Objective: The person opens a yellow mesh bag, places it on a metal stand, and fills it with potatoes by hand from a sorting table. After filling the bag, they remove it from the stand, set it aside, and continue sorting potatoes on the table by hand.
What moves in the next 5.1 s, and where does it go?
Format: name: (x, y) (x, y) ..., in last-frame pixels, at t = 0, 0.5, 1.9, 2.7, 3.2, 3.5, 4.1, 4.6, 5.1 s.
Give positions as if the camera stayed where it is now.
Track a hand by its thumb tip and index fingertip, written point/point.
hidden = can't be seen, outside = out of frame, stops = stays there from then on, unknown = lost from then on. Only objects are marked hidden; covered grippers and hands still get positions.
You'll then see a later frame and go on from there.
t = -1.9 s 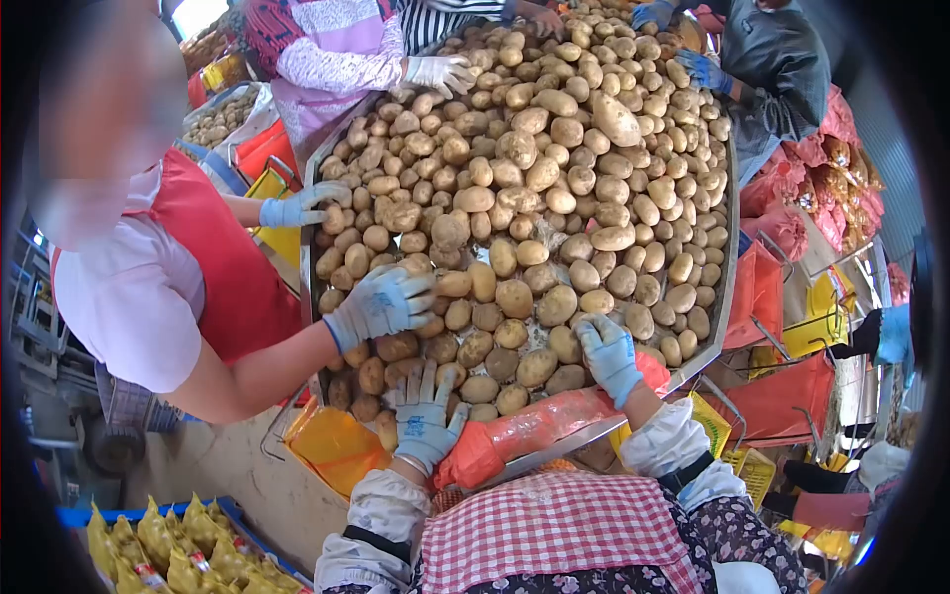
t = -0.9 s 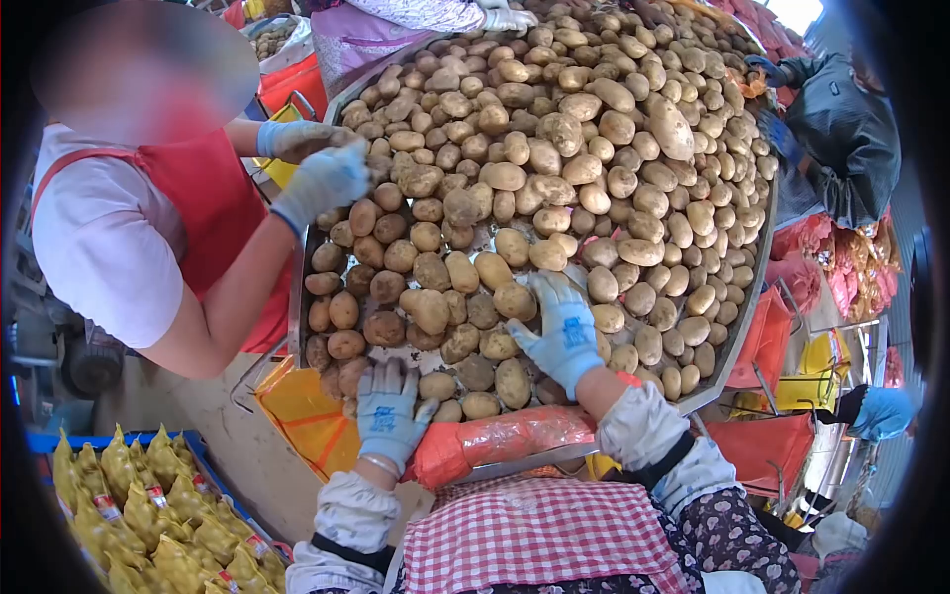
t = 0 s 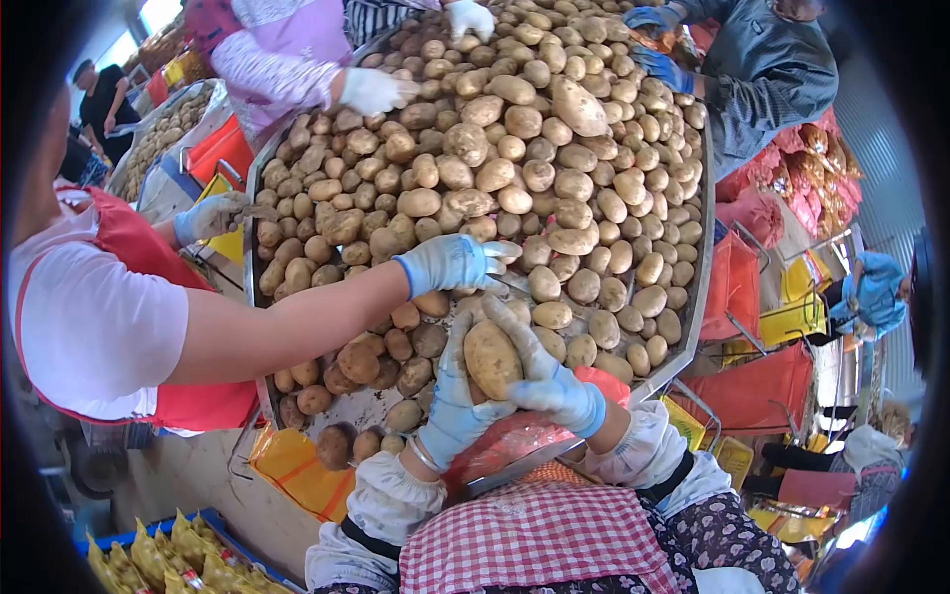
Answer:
large oval yellow potato: (491, 359) (679, 370) hidden hidden hidden hidden hidden hidden hidden
large oval tan potato: hidden (513, 322) (521, 358) (510, 367) (527, 366) (535, 366) (565, 373) (681, 435) hidden
left hand: (526, 399)/(470, 315) (442, 405)/(433, 364) (540, 372)/(526, 320) (491, 331)/(517, 317) (482, 364)/(473, 333) (466, 377)/(452, 344) (455, 376)/(459, 346) (494, 377)/(484, 331) (484, 392)/(472, 359)
right hand: (522, 374)/(491, 308) (706, 351)/(684, 334) (562, 327)/(534, 335) (517, 382)/(522, 339) (561, 349)/(520, 352) (580, 344)/(538, 342) (615, 359)/(573, 349) (697, 417)/(682, 414) (633, 368)/(639, 332)

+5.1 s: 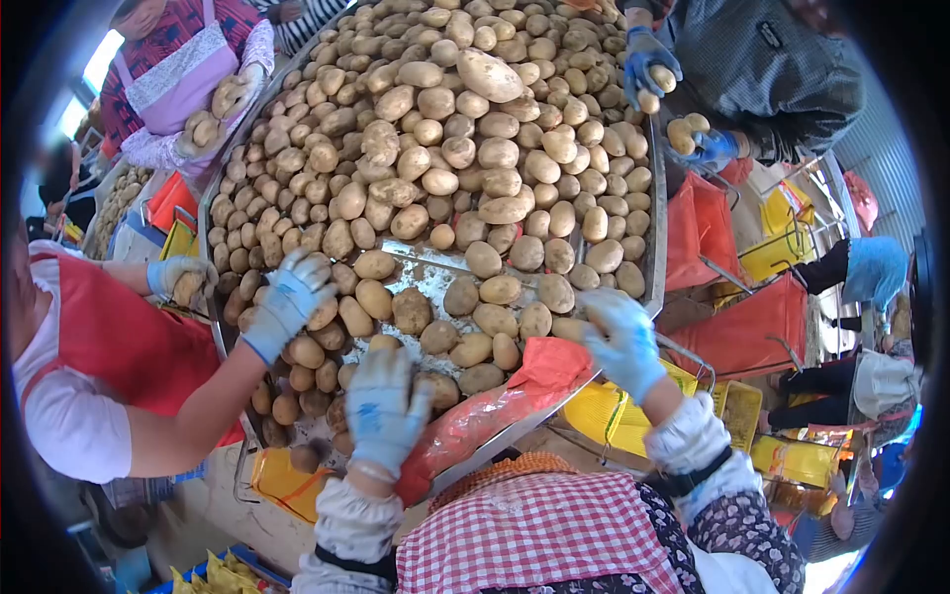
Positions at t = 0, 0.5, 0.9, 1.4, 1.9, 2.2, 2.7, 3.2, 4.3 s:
left hand: (427, 381)/(410, 351) (317, 442)/(298, 426) (355, 452)/(334, 420) (360, 441)/(345, 410) (328, 395)/(307, 379) (350, 374)/(323, 348) (335, 395)/(323, 385) (352, 399)/(324, 365) (363, 362)/(339, 330)
right hand: (585, 331)/(582, 292) (495, 367)/(500, 346) (439, 391)/(457, 374) (440, 260)/(424, 235) (445, 222)/(409, 257) (445, 238)/(406, 245) (416, 268)/(412, 249) (444, 201)/(442, 172) (434, 223)/(439, 208)

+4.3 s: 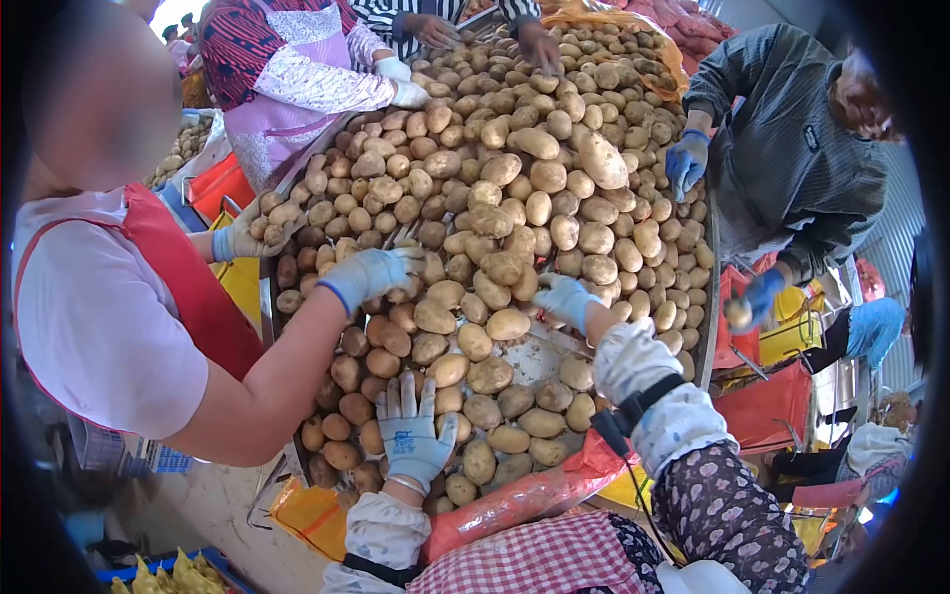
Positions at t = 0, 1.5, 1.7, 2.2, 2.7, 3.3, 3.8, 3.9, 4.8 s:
large oblong pale potato: hidden hidden hidden hidden hidden (481, 311) (481, 311) (481, 311) (510, 321)
left hand: (452, 418)/(431, 382) (488, 424)/(469, 388) (480, 422)/(461, 388) (476, 416)/(454, 391) (504, 407)/(492, 367) (433, 477)/(413, 442) (423, 471)/(414, 441) (423, 452)/(412, 420) (499, 306)/(511, 305)
right hand: (537, 293)/(536, 278) (715, 451)/(695, 452) (715, 460)/(693, 460) (815, 352)/(802, 351) (707, 390)/(709, 373) (564, 415)/(562, 388) (499, 355)/(506, 320) (506, 338)/(509, 318) (560, 374)/(567, 335)

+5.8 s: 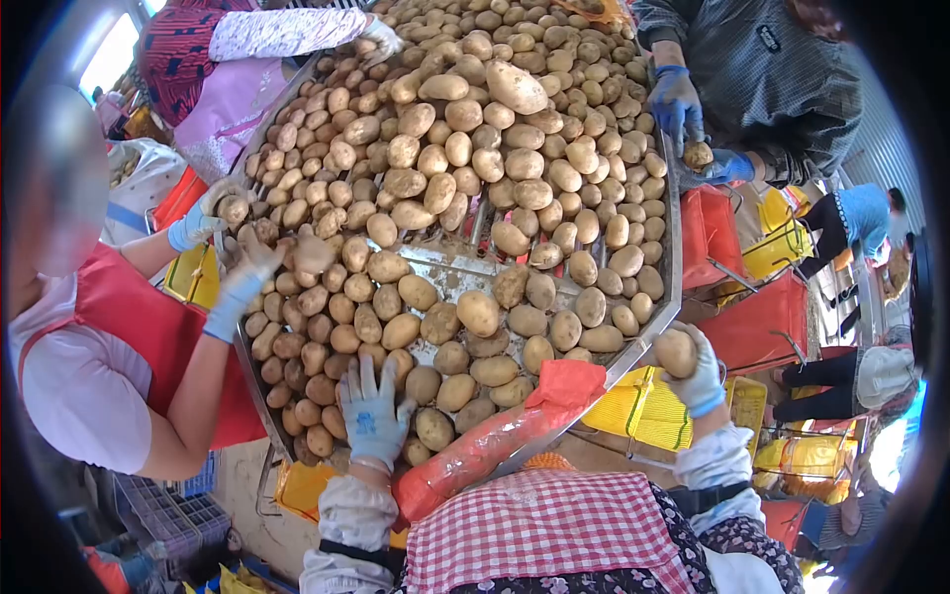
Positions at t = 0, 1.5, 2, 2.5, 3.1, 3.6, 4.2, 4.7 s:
round tan potato: (478, 312) (684, 382) hidden hidden hidden hidden hidden hidden
left hand: (411, 400)/(393, 360) (466, 357)/(449, 320) (456, 377)/(445, 331) (432, 404)/(405, 361) (481, 347)/(470, 303) (453, 383)/(443, 344) (515, 335)/(490, 318) (409, 404)/(385, 376)
right hand: (687, 333)/(666, 326) (700, 352)/(691, 342) (554, 342)/(551, 315) (628, 277)/(635, 251) (644, 259)/(594, 249) (618, 298)/(614, 292) (637, 250)/(617, 243) (566, 305)/(547, 297)

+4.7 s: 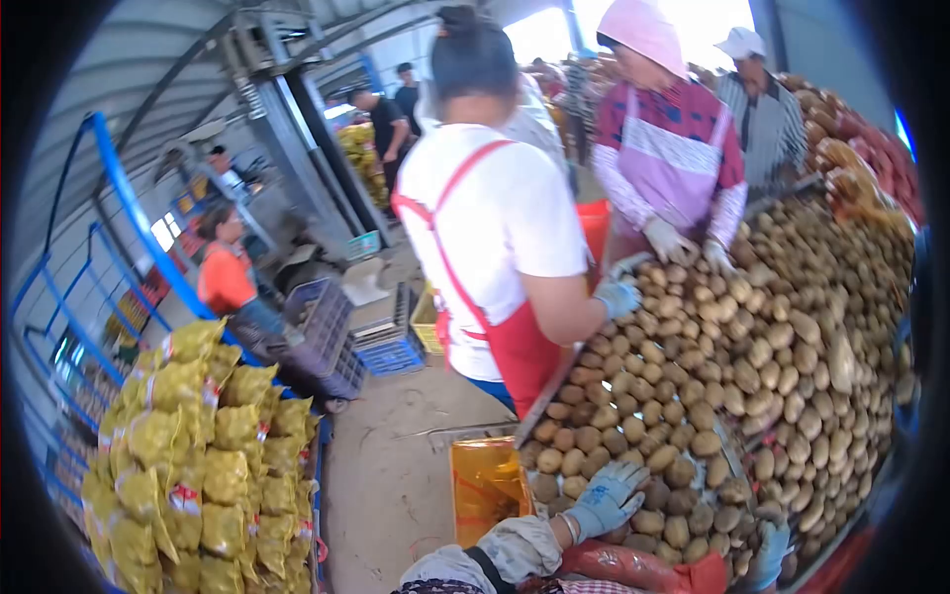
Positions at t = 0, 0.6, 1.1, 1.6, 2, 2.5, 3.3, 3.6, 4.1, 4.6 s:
muddy brown potato: hidden hidden (684, 537) (696, 532) (693, 555) (679, 561) (506, 531) (506, 531) (542, 544) (574, 563)
left hand: (638, 498)/(646, 470) (605, 513)/(617, 473) (570, 513)/(584, 479) (593, 502)/(602, 468) (596, 499)/(608, 462) (600, 496)/(606, 459) (455, 489)/(461, 472) (456, 490)/(464, 474) (473, 499)/(483, 484) (492, 507)/(503, 493)
right hand: (765, 522)/(760, 510) (678, 517)/(684, 495) (683, 532)/(673, 526) (696, 527)/(689, 517) (695, 550)/(688, 523) (695, 538)/(684, 545) (509, 509)/(502, 504) (512, 499)/(505, 500) (560, 512)/(544, 513) (595, 529)/(578, 531)

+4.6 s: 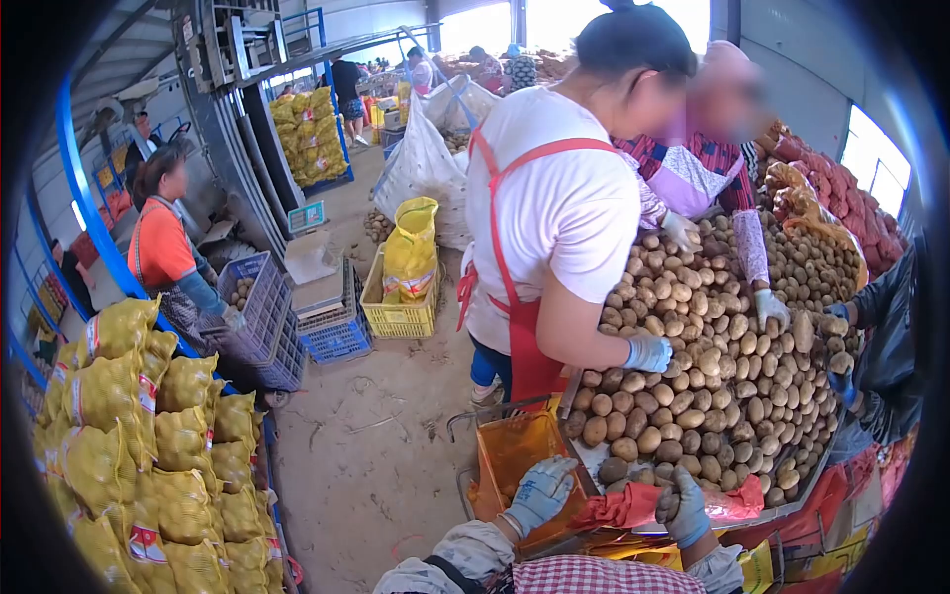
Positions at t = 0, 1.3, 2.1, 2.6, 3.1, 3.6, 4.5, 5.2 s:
smooth oval potato: hidden hidden hidden hidden (659, 336) (668, 353) (740, 430) (745, 424)
left hand: (569, 480)/(574, 463) (633, 461)/(637, 427) (662, 401)/(649, 392) (655, 380)/(645, 368) (665, 355)/(653, 340) (667, 342)/(672, 345) (653, 348)/(647, 335) (730, 371)/(732, 360)
right hand: (681, 468)/(660, 477) (729, 448)/(727, 440) (718, 462)/(716, 463) (720, 454)/(715, 463) (716, 458)/(713, 466) (718, 459)/(717, 469) (751, 421)/(731, 431) (767, 411)/(736, 411)

